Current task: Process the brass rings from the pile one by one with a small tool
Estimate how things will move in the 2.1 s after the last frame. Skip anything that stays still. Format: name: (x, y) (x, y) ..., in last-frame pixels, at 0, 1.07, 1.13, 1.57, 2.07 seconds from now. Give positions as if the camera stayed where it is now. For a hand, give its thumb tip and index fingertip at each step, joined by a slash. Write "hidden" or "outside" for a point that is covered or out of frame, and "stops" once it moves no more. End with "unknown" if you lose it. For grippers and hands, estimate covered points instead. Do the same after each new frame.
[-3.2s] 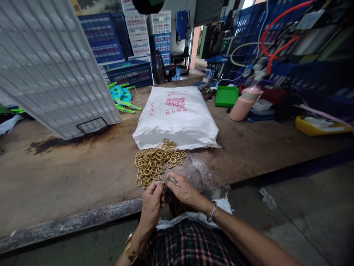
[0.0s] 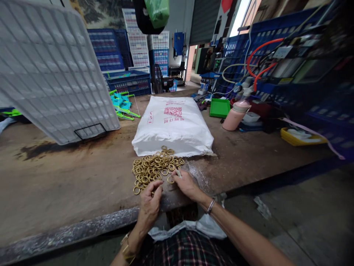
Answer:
small metal tool: (179, 173) (174, 182) (175, 182) (171, 192) (170, 193)
brass ring: (171, 180) (166, 189) (166, 189) (166, 190) (166, 192)
right hand: (174, 176)/(173, 177) (168, 185)/(171, 191) (169, 185)/(170, 191) (175, 198)/(170, 198) (175, 195)/(170, 192)

